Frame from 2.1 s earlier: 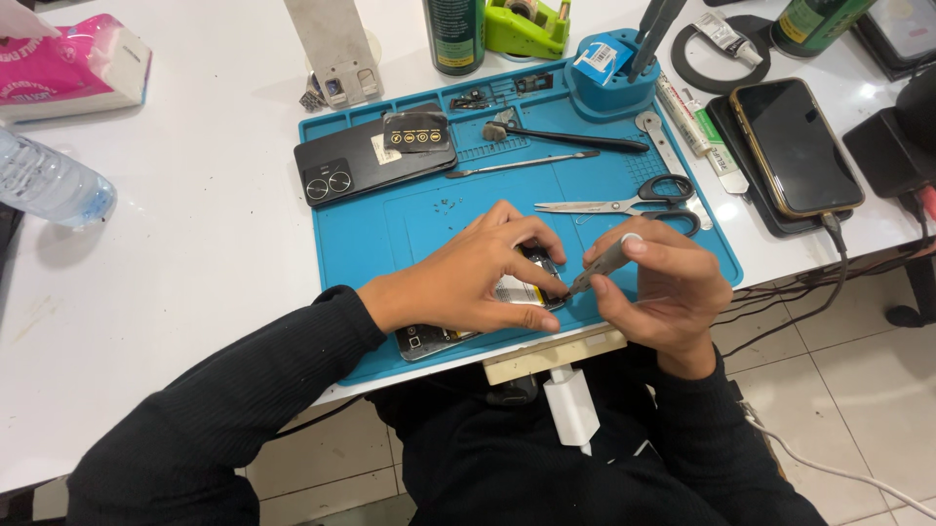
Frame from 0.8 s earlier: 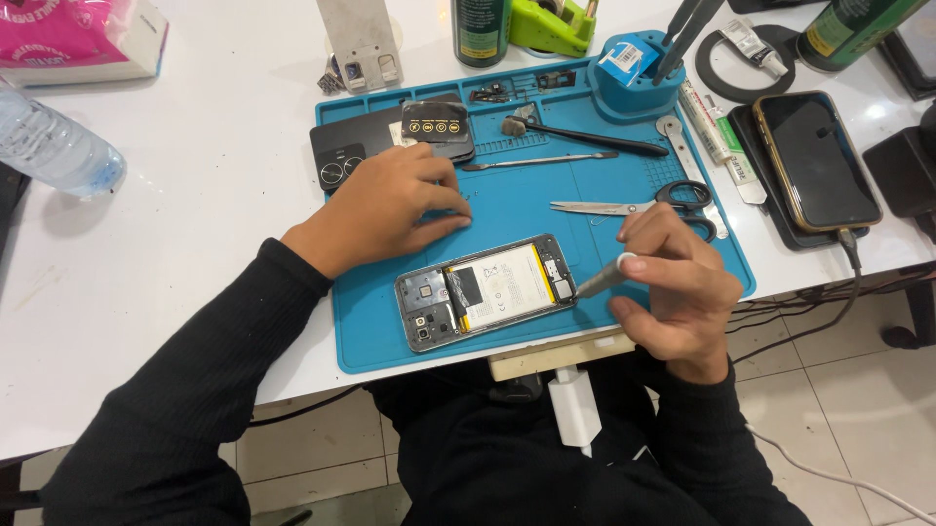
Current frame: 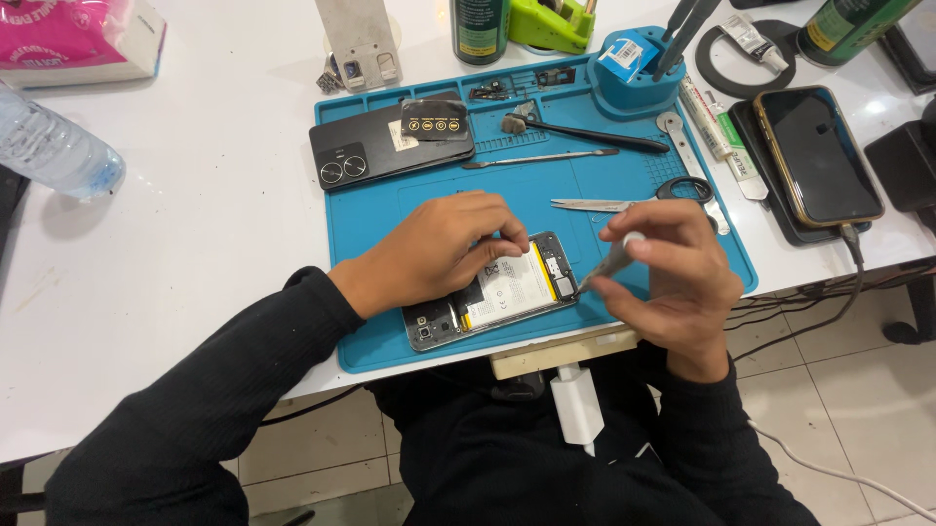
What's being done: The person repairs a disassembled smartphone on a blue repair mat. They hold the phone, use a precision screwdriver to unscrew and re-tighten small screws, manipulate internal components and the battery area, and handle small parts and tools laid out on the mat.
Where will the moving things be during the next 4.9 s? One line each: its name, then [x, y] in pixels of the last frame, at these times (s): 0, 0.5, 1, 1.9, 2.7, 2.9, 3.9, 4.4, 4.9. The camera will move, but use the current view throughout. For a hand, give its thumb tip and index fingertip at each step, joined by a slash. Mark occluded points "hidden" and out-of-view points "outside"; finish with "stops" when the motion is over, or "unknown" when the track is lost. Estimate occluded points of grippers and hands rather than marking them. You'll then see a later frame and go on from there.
grey precision screwdriver: [611, 260] [636, 266] [616, 272] [615, 275] [632, 258] [636, 260] [632, 256] [669, 222] [639, 242]
left hand: [520, 260]/[518, 246] [525, 264]/[524, 259] [527, 266]/[524, 259] [536, 273]/[538, 268] [528, 269]/[530, 268] [528, 247]/[527, 258] [529, 247]/[525, 262] [542, 269]/[550, 255] [552, 326]/[537, 243]
right hand: [598, 284]/[631, 243] [598, 277]/[651, 235] [629, 288]/[645, 237] [617, 284]/[641, 237] [634, 263]/[716, 237] [635, 264]/[717, 248] [631, 260]/[712, 250] [673, 226]/[754, 220] [636, 244]/[702, 223]

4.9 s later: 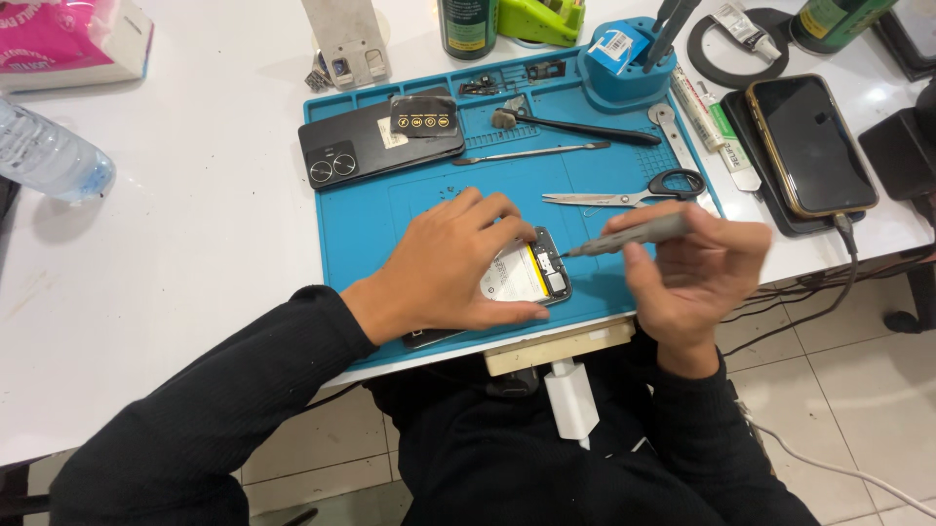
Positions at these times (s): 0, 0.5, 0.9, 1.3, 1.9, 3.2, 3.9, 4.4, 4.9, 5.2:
grey precision screwdriver: [629, 237] [599, 237] [598, 238] [596, 238] [601, 235] [625, 237] [631, 237] [611, 259] [596, 249] [591, 249]
left hand: [543, 322]/[528, 239] [540, 310]/[529, 241] [533, 292]/[529, 244] [531, 281]/[532, 253] [527, 275]/[532, 251] [522, 213]/[525, 232] [533, 239]/[532, 238] [547, 337]/[552, 297] [547, 314]/[548, 276] [542, 306]/[543, 275]
right hand: [626, 239]/[691, 216] [595, 250]/[638, 214] [599, 250]/[645, 216] [596, 246]/[647, 216] [597, 245]/[644, 212] [637, 239]/[702, 237] [639, 242]/[711, 226] [612, 266]/[651, 224] [595, 261]/[634, 227] [588, 263]/[620, 229]

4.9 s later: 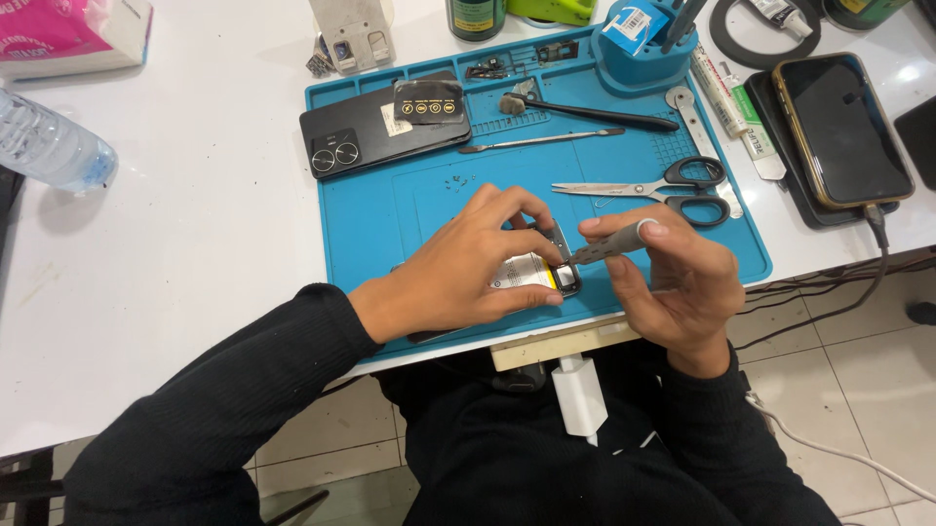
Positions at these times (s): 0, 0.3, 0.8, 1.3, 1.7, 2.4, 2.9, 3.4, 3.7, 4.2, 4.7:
grey precision screwdriver: [608, 245] [603, 246] [596, 252] [597, 246] [596, 242] [643, 230] [639, 241] [633, 236] [632, 236] [632, 237] [570, 219]
left hand: [555, 312]/[557, 272] [551, 304]/[552, 271] [440, 156]/[454, 139] [444, 193]/[441, 180] [458, 185]/[442, 175] [515, 189]/[508, 205] [524, 209]/[525, 217] [529, 212]/[525, 232] [529, 213]/[527, 233] [531, 219]/[529, 234] [534, 238]/[540, 237]
right hand: [607, 258]/[650, 223] [599, 259]/[635, 225] [589, 284]/[626, 238] [596, 262]/[628, 229] [582, 264]/[628, 217] [626, 238]/[725, 219] [632, 242]/[726, 243] [623, 236]/[724, 240] [623, 237]/[726, 237] [621, 237]/[719, 238] [564, 231]/[590, 194]

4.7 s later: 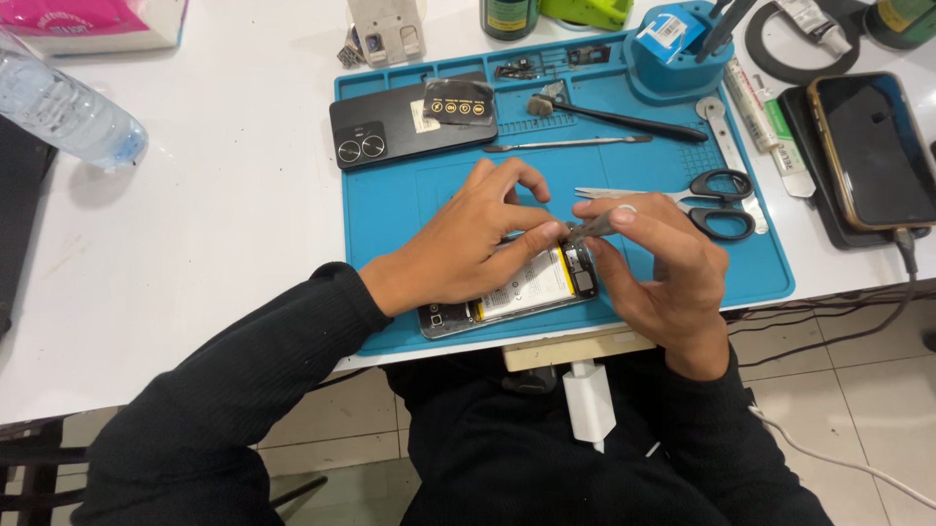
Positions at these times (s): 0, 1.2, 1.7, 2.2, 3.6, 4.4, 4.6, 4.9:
grey precision screwdriver: [595, 226] [596, 225] [596, 220] [610, 211] [568, 196] [574, 191] [574, 189] [548, 200]
left hand: [556, 243]/[561, 242] [480, 167]/[488, 154] [472, 187]/[476, 176] [486, 196]/[478, 189] [491, 153]/[490, 176] [498, 159]/[498, 180] [500, 159]/[498, 181] [472, 191]/[469, 210]
right hand: [588, 237]/[620, 202] [601, 244]/[621, 212] [595, 232]/[614, 201] [613, 221]/[651, 177] [566, 209]/[623, 204] [575, 206]/[635, 201] [576, 207]/[634, 200] [550, 219]/[600, 188]

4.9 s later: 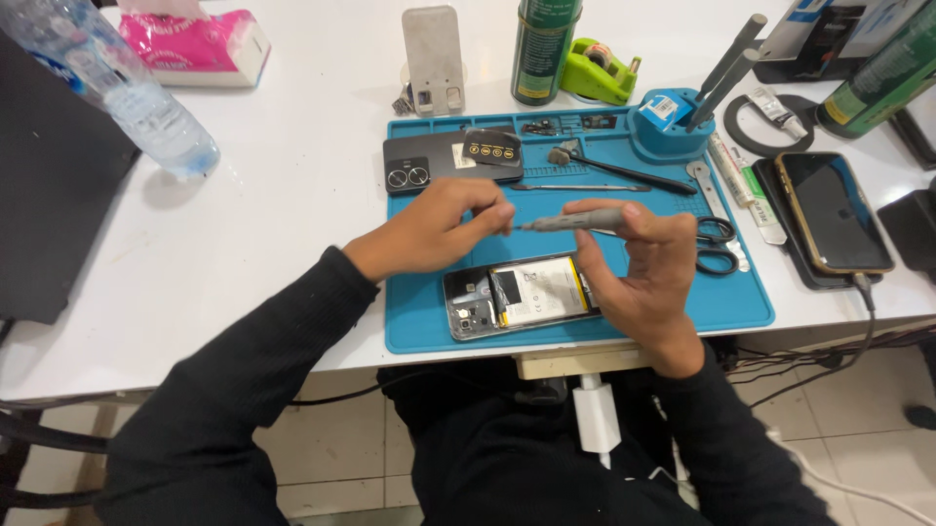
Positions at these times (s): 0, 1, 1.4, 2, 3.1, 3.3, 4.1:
grey precision screwdriver: [575, 221] [480, 234] [478, 242] [476, 235] [478, 245] stops
left hand: [508, 214]/[501, 233] [476, 249]/[468, 270] [470, 230]/[465, 255] [462, 189]/[461, 200] [474, 213]/[468, 214] [478, 228]/[484, 207] [490, 234]/[491, 219]
right hand: [574, 239]/[620, 209] [494, 247]/[492, 218] [491, 258]/[482, 229] [485, 254]/[468, 210] [504, 272]/[481, 236] [509, 265]/[485, 235] [496, 261]/[484, 225]

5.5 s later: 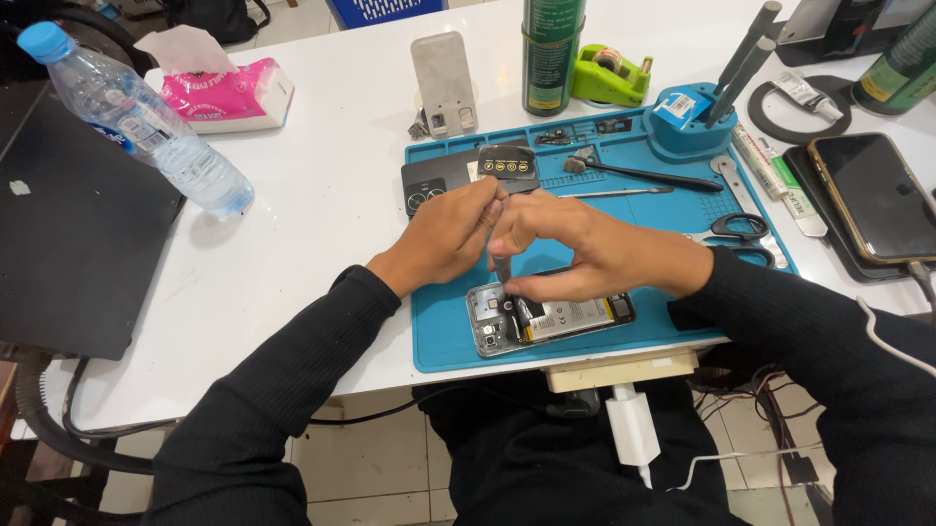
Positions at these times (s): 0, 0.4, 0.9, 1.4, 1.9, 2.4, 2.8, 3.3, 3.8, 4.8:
grey precision screwdriver: [502, 264] [504, 256] [548, 150] [546, 157] [544, 157] [539, 169] [492, 240] [483, 257] [471, 267] [468, 275]
left hand: [497, 206]/[496, 207] [499, 204]/[496, 210] [475, 175]/[486, 199] [474, 172]/[483, 202] [479, 176]/[488, 203] [487, 191]/[487, 235] [473, 224]/[474, 290] [466, 215]/[467, 292] [456, 202]/[455, 287] [508, 229]/[516, 218]
right hand: [519, 292]/[507, 257] [514, 278]/[492, 236] [544, 162]/[584, 116] [542, 167]/[580, 125] [539, 165]/[580, 129] [537, 185]/[566, 138] [502, 259]/[496, 213] [496, 279]/[479, 235] [487, 290]/[465, 251] [484, 291]/[459, 260]

